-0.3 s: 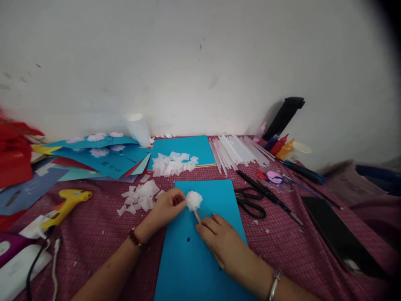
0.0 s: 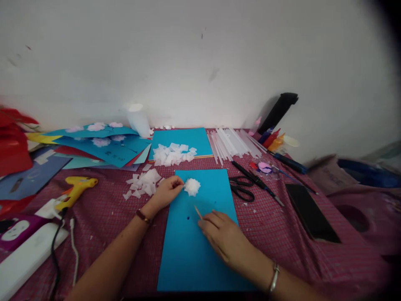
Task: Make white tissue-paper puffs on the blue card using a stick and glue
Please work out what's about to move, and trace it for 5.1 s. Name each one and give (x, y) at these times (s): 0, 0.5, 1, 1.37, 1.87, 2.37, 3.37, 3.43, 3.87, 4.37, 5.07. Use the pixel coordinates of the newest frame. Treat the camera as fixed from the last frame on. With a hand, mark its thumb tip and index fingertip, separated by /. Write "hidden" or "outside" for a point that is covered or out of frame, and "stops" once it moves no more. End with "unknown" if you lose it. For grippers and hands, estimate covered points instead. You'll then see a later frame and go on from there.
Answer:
wooden stick: (200, 215) (168, 199) (147, 198) stops
blue card with white puff and dots: (200, 222) (200, 222) (200, 222) (212, 215) (202, 199) (210, 205) (201, 220) (203, 222) (198, 232) (196, 223) (195, 228)
black scissors: (239, 186) (239, 186) (239, 186) (239, 190) (268, 179) (267, 189) (264, 219) (265, 222) (251, 218) (241, 210) (239, 213)
left hand: (183, 187)/(183, 188) (170, 174)/(172, 175) (172, 240)/(175, 224) (178, 201)/(174, 195) (177, 200)/(179, 189) (185, 178)/(187, 170) (182, 200)/(188, 188) (183, 203)/(189, 191) (183, 202)/(189, 187) (185, 200)/(191, 188) (189, 206)/(197, 194)
right hand: (207, 234)/(197, 229) (176, 221)/(167, 211) (250, 194)/(237, 181) (244, 194)/(234, 181) (273, 192)/(266, 172) unknown

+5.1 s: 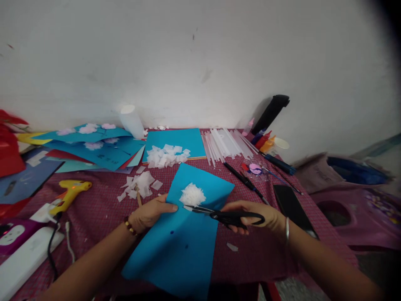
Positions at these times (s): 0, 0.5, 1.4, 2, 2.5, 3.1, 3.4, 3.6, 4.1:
blue card with white puff and dots: (184, 230) (184, 230) (191, 223) (199, 223) (200, 232) (197, 225) stops
black scissors: (224, 216) (225, 215) (218, 218) (222, 223) (223, 228) (218, 227) (210, 223) (209, 222) (207, 227)
left hand: (179, 209)/(187, 197) (179, 210)/(187, 196) (175, 204)/(176, 194) (179, 212)/(178, 198) (181, 218)/(183, 202) (179, 211)/(179, 198) (178, 211)/(177, 198) (178, 213)/(177, 202) (179, 214)/(178, 204)
right hand: (243, 221)/(220, 216) (243, 220)/(222, 216) (236, 227)/(215, 223) (237, 231)/(217, 228) (240, 236)/(217, 226) (239, 243)/(214, 228) (234, 234)/(211, 232) (229, 233)/(208, 234) (224, 240)/(207, 236)

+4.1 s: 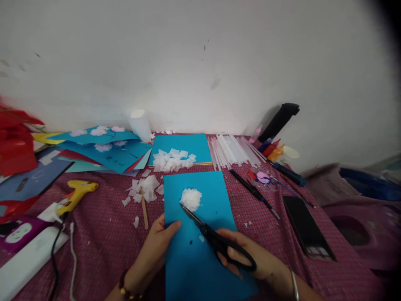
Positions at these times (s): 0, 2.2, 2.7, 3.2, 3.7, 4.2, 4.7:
blue card with white puff and dots: (204, 235) (196, 212) (221, 187) (225, 222) (219, 247) (192, 228) (192, 228)
black scissors: (216, 238) (245, 198) (245, 198) (245, 198) (245, 198) (238, 203) (231, 189)
left hand: (184, 222)/(183, 210) (173, 168)/(171, 163) unknown
right hand: (232, 254)/(213, 248) (222, 200)/(217, 195) (241, 187)/(240, 182) (248, 210)/(243, 206) (244, 227)/(238, 224) (238, 211)/(233, 198) (229, 202)/(225, 192)

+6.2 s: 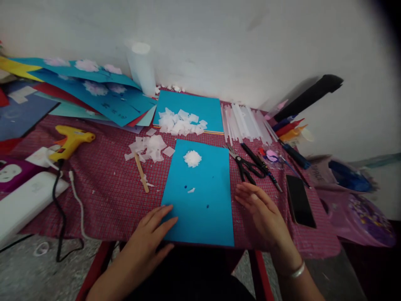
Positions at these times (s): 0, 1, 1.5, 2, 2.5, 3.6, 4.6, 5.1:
wooden stick: (142, 173) (142, 173) (141, 185) (165, 167) (209, 173) (228, 173) (233, 171) (237, 170)
left hand: (168, 236)/(178, 219) (168, 227)/(177, 220) (139, 173)/(143, 175) (150, 169)/(157, 173) (119, 168)/(125, 162) (153, 173)/(152, 175) (167, 167)/(167, 167) (153, 165)/(151, 167)
right hand: (253, 195)/(245, 186) (171, 156)/(164, 150) (170, 189)/(160, 189) (164, 177)/(159, 165) (215, 171)/(208, 171) (235, 169)/(226, 170) (239, 169)/(229, 171) (244, 166)/(234, 168)

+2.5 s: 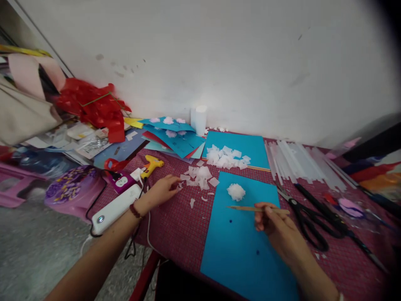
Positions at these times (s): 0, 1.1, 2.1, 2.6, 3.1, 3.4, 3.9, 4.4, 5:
wooden stick: (258, 209) (281, 214) (287, 214) (291, 213) (283, 213) (277, 213) (282, 213) (276, 214) (272, 214)
left hand: (177, 187)/(181, 184) (201, 197)/(200, 199) (213, 195)/(213, 194) (203, 190)/(201, 191) (200, 178)/(191, 192) (207, 192)/(206, 192) (209, 180)/(206, 182) (212, 188)/(207, 193) (208, 202)/(203, 195)
right hand: (266, 208)/(257, 207) (291, 211)/(279, 211) (296, 212)/(284, 213) (303, 210)/(290, 210) (292, 209)/(280, 209) (285, 209)/(275, 211) (290, 209)/(278, 211) (284, 209)/(273, 210) (282, 208)/(270, 210)

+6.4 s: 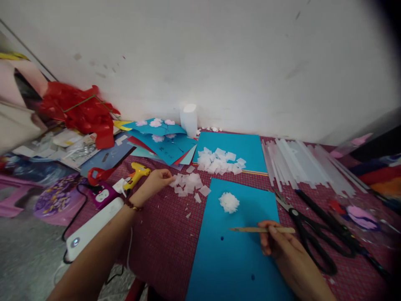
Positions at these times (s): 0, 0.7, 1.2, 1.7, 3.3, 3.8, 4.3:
wooden stick: (263, 230) (263, 229) (261, 228) (263, 230) (305, 257) (287, 225) (305, 232)
left hand: (175, 178)/(170, 180) (186, 191)/(185, 192) (173, 190)/(169, 194) (173, 195)/(172, 194) unknown
right hand: (269, 225)/(260, 226) (271, 226)/(260, 225) (271, 226)/(259, 225) (272, 229)/(260, 226) (326, 292)/(305, 269) (306, 248)/(290, 235) (314, 251)/(294, 233)

